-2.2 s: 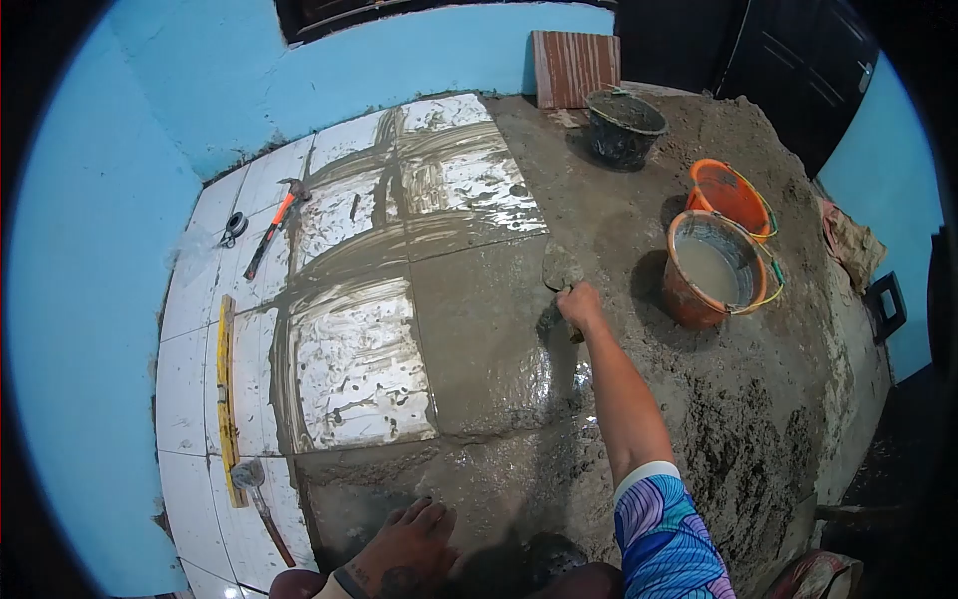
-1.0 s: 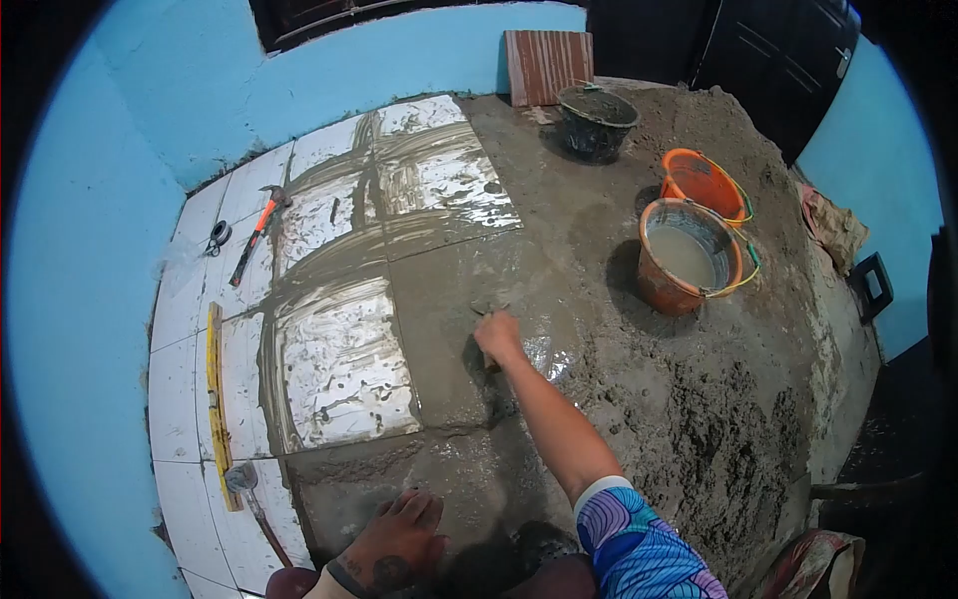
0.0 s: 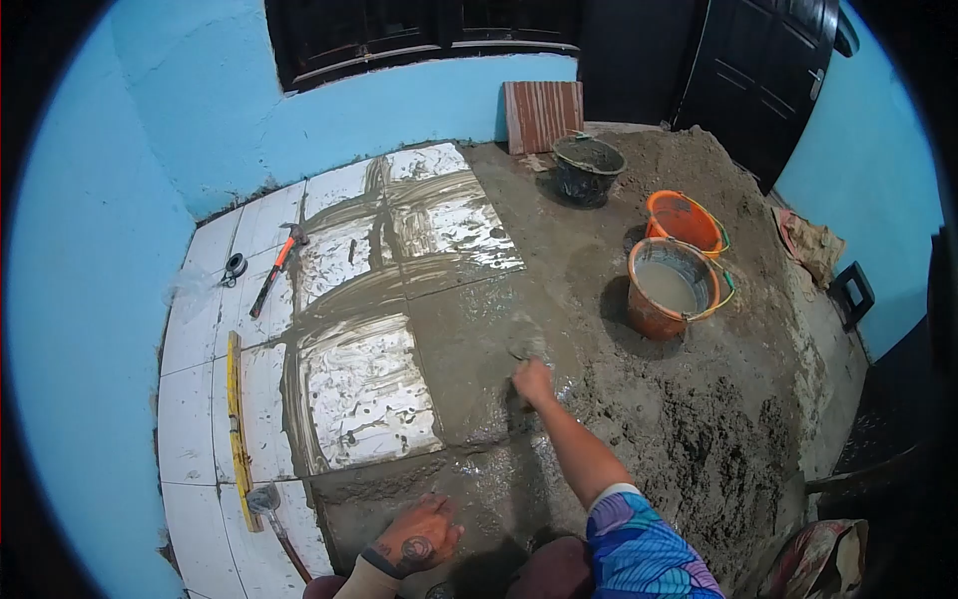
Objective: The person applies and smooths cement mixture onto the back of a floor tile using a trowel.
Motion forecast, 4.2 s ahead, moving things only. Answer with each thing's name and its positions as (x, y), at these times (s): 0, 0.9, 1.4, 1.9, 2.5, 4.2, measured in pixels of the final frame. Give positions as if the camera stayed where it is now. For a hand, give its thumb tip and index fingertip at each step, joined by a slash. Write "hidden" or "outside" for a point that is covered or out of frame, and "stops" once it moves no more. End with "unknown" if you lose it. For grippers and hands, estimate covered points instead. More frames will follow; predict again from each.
metal trowel with wooden handle: (525, 346) (535, 383) (579, 392) (673, 320) (671, 306) (677, 321)
left hand: (457, 530)/(449, 507) (450, 521)/(442, 496) (464, 530)/(457, 502) (460, 505)/(448, 485) (486, 373)/(475, 342) (656, 75)/(646, 89)
right hand: (515, 370)/(523, 366) (527, 404)/(535, 401) (573, 415)/(581, 415) (672, 360)/(682, 339) (691, 310)/(692, 304) (849, 236)/(850, 247)

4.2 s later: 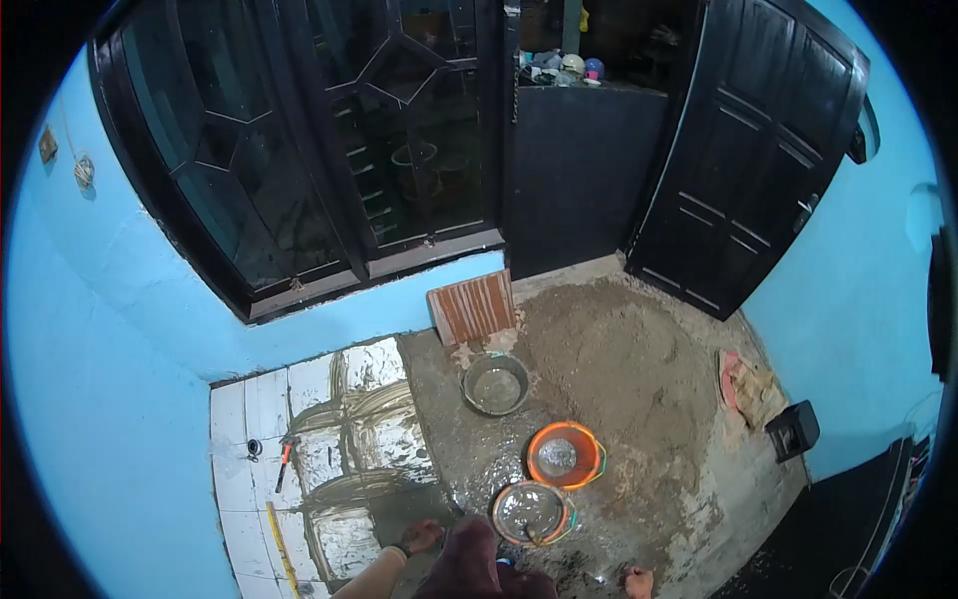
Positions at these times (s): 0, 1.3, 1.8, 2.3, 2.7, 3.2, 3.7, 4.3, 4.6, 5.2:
floor tile with brown, white-striped back: (472, 307) hidden hidden (470, 314) (452, 319) (523, 462) (568, 454) (575, 450) (564, 451) (565, 450)

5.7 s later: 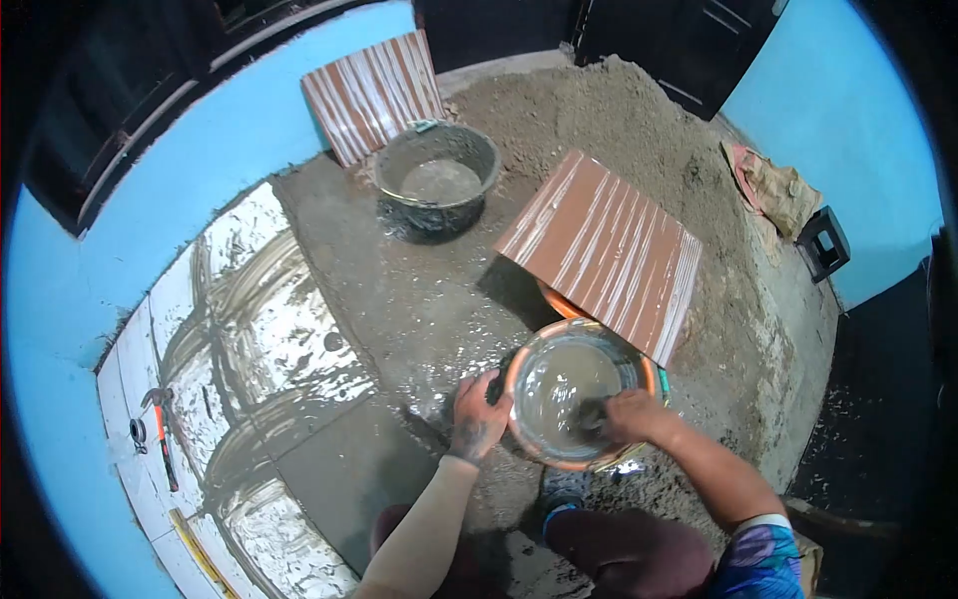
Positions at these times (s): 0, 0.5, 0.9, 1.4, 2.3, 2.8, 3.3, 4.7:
metal trowel with wooden handle: (593, 415) (592, 387) (631, 371) (618, 291) (453, 326) (441, 326) (433, 346) (452, 347)
black cement bucket: (436, 178) (436, 178) (436, 178) (435, 184) (425, 311) stops
left hand: (509, 396)/(494, 374) (443, 347)/(438, 341) (419, 214)/(419, 226) (406, 200)/(415, 220) (416, 383)/(398, 376) (403, 383)/(363, 364) stops
right hand: (609, 428)/(621, 420) (629, 425)/(644, 409) (685, 417)/(682, 397) (659, 367)/(658, 346) (456, 308)/(465, 312) (448, 343)/(453, 326) (447, 340)/(447, 329) (571, 386)/(561, 388)

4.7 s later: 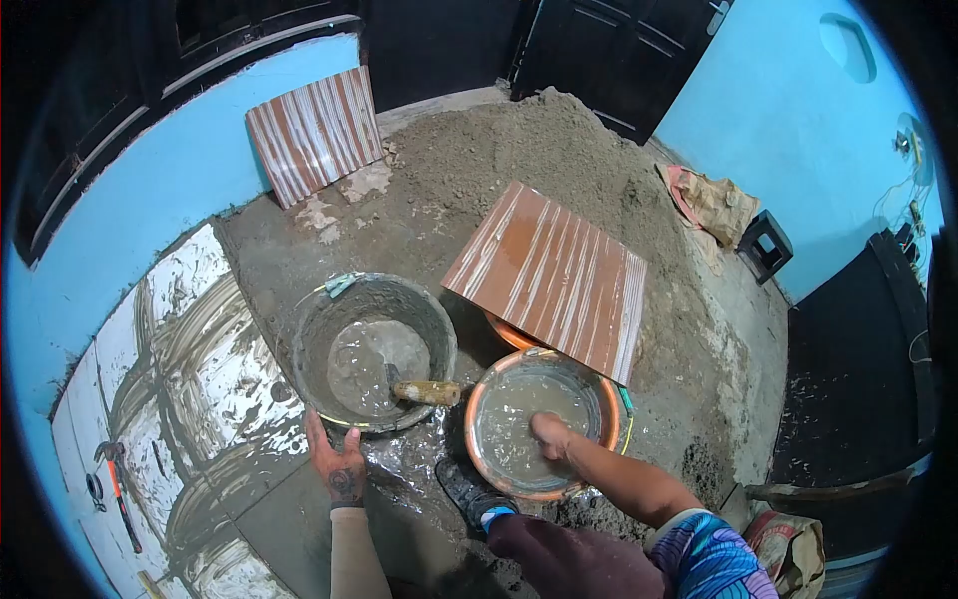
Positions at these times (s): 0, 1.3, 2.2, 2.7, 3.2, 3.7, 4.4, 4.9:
right hand: (532, 416)/(521, 420) (560, 341)/(568, 314) (480, 201)/(490, 184) (619, 258)/(638, 260) (491, 236)/(483, 220) (504, 189)/(528, 187) (599, 249)/(625, 250) (531, 204)/(538, 194)

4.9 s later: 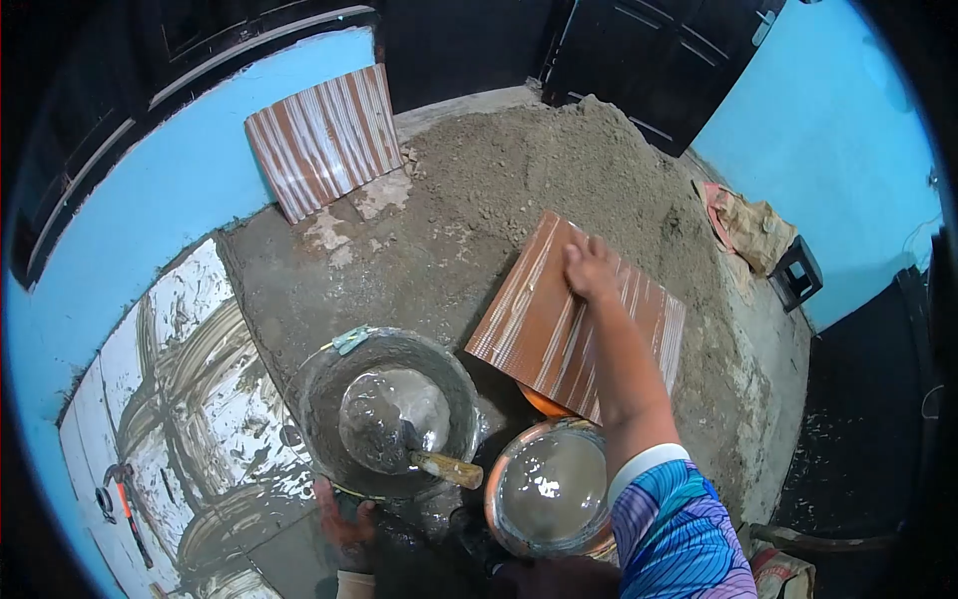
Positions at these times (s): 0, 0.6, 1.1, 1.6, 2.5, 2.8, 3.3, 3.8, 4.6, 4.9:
metal trowel with wooden handle: (422, 457) (422, 457) (413, 447) (402, 422) (383, 440) (420, 396) (624, 344) (607, 325) (405, 442) (397, 447)
left hand: (371, 502)/(322, 482) (370, 500)/(323, 477) (381, 506)/(343, 486) (374, 510)/(334, 485) (367, 507)/(331, 483) (367, 503)/(331, 482) (369, 499)/(363, 492) (368, 496)/(369, 499) stops
right hand: (571, 246)/(578, 232) (605, 376)/(628, 349) (427, 474)/(434, 449) (429, 452)/(434, 445) (444, 475)/(440, 447) (506, 462)/(503, 433) (667, 419)/(671, 398) (646, 419)/(651, 392) (427, 467)/(429, 450) (440, 474)/(434, 452)

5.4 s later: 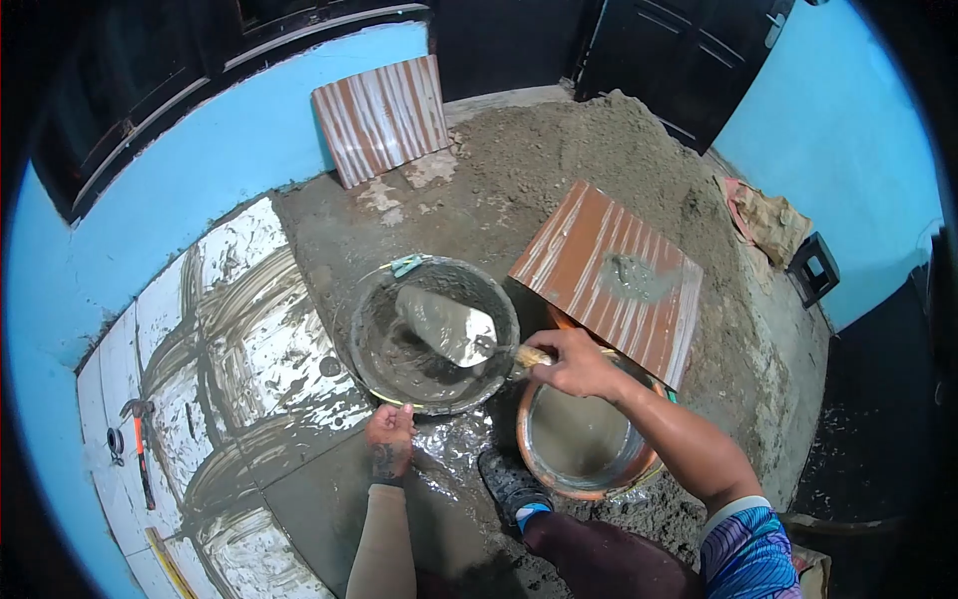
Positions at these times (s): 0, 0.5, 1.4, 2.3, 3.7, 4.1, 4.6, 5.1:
metal trowel with wooden handle: (457, 329) (644, 267) (639, 256) (640, 248) (456, 359) (445, 362) (441, 369) (442, 353)
right hand: (533, 373)/(528, 354) (683, 333)/(687, 312) (687, 315)/(686, 298) (689, 307)/(687, 285) (500, 364)/(494, 353) (483, 374)/(480, 360) (490, 380)/(482, 364) (506, 378)/(504, 367)

